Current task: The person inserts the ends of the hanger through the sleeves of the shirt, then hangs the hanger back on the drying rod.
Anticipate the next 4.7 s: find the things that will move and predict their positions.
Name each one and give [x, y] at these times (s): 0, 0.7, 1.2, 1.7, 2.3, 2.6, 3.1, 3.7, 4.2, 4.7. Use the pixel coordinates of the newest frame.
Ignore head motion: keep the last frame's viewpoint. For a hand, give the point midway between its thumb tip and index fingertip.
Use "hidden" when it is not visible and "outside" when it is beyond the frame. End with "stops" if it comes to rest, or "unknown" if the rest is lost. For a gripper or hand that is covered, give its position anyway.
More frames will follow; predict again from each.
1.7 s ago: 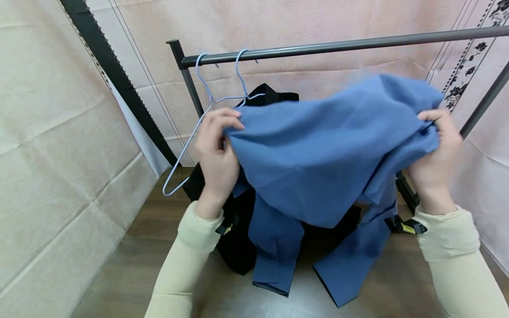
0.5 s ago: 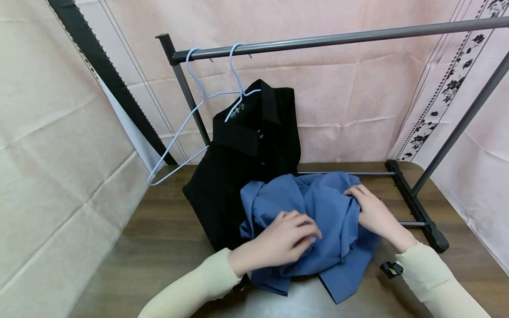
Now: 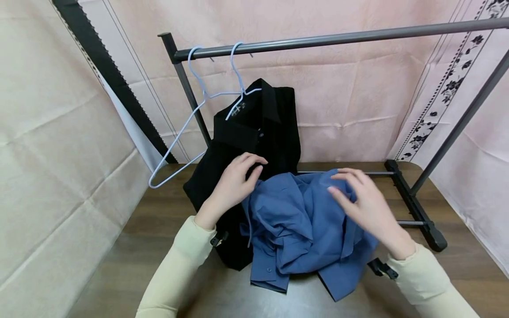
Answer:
blue shirt: [312, 227] [316, 216] [314, 222] [310, 226] [313, 225] [314, 224] [306, 213] [304, 223] [308, 234] [308, 237]
left hand: [264, 167] [268, 190] [260, 188] [261, 179] [277, 208] [267, 191] [235, 169] [242, 179] [266, 193] [272, 207]
right hand: [328, 186] [281, 224] [287, 216] [298, 189] [303, 173] [312, 171] [326, 165] [324, 177] [331, 201] unknown

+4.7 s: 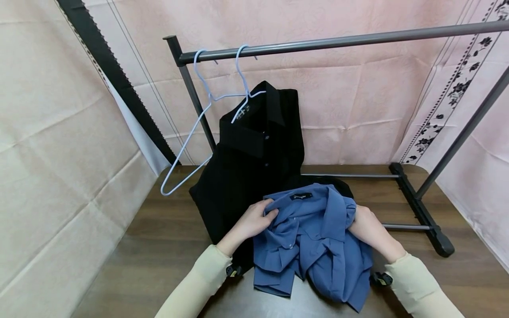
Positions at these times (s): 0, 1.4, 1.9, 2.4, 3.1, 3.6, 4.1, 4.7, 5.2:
left hand: [276, 210] [273, 196] [265, 186] [260, 181] [255, 177] [255, 188] [260, 190] [252, 192] [254, 195]

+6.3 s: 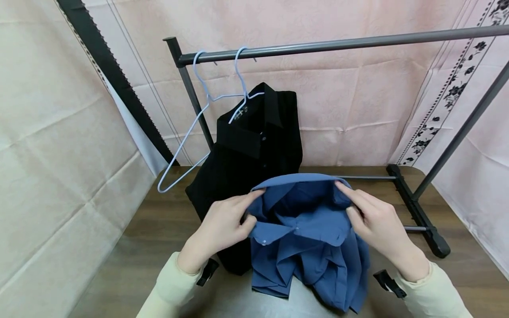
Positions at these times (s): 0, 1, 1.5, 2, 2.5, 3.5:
light blue hanger: [210, 102] [210, 102] [210, 102] [211, 101] [207, 91] [171, 124]
left hand: [255, 202] [260, 204] [195, 155] [181, 141] [177, 143] [155, 176]

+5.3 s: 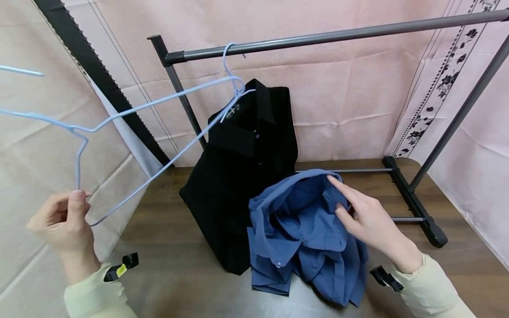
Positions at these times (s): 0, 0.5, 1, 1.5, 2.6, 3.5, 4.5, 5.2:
light blue hanger: hidden [140, 150] [185, 161] [198, 172] [241, 178] [238, 179] [275, 192] [279, 196]
right hand: [332, 192] [332, 188] [330, 183] [331, 183] [332, 186] [325, 190] [316, 188] [313, 193]

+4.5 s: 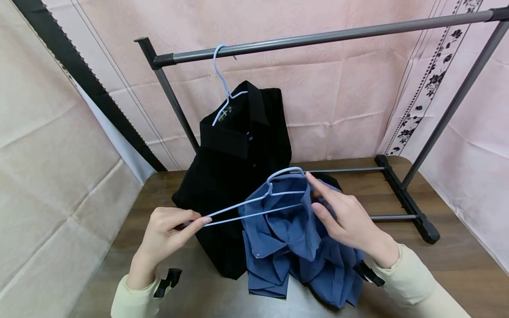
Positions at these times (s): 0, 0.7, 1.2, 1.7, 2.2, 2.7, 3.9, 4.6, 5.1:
light blue hanger: [269, 194] [273, 198] [294, 208] [299, 210] [295, 212] [293, 211] [270, 230] [274, 230] [275, 227]
left hand: [200, 225] [205, 229] [223, 231] [234, 234] [238, 235] [244, 235] [246, 221] [251, 237] [236, 242]
right hand: [310, 189] [307, 194] [297, 204] [295, 212] [296, 215] [300, 213] [305, 221] [307, 219] [301, 204]

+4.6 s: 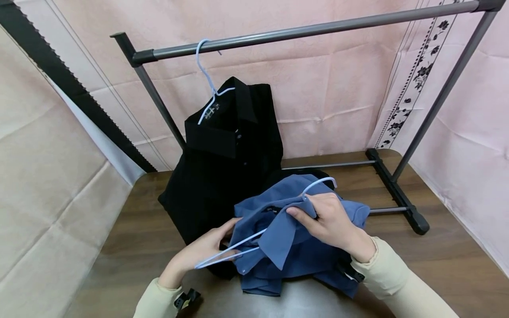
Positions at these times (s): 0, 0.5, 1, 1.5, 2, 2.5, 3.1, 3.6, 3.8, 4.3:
blue shirt: [299, 238] [295, 238] [291, 240] [290, 240] [287, 240] [289, 240] [291, 238] stops
light blue hanger: [264, 231] [265, 227] [259, 231] [258, 233] [257, 235] [322, 194] [334, 193] [329, 199] [325, 197] [318, 210]
left hand: [243, 237] [227, 243] [213, 248] [207, 245] [206, 248] [208, 244] [214, 230] [220, 228] [223, 229] [230, 225]
right hand: [297, 217] [292, 203] [289, 206] [290, 211] [290, 214] [293, 205] [303, 201] [301, 208] [297, 203] [290, 208]

